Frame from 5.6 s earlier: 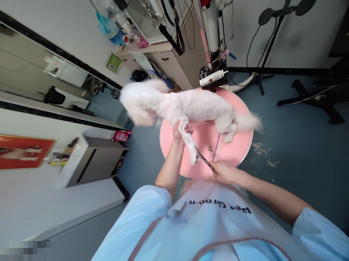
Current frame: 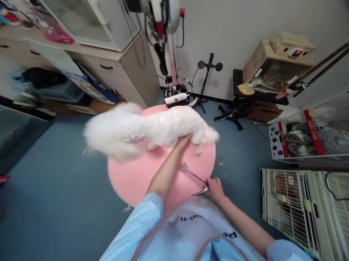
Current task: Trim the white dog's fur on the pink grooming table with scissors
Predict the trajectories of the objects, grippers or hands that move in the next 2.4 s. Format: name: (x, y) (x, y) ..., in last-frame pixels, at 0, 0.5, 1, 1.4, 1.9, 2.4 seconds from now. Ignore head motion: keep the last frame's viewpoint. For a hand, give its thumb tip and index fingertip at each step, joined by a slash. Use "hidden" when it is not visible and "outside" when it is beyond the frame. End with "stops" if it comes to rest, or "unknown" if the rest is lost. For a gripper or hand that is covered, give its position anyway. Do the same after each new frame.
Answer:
steel grooming scissors: (201, 191) (247, 156) (247, 139) (247, 141) hidden hidden
purple grooming comb: (195, 175) (236, 151) (237, 135) (234, 137) (215, 155) hidden
left hand: (193, 135)/(194, 137) (198, 120)/(201, 118) (197, 119)/(201, 116) (198, 121)/(203, 119) (196, 118)/(201, 119) (195, 119)/(201, 121)
right hand: (207, 186)/(206, 184) (237, 157)/(239, 163) (239, 142)/(238, 147) (233, 143)/(231, 148) (222, 165)/(226, 169) unknown

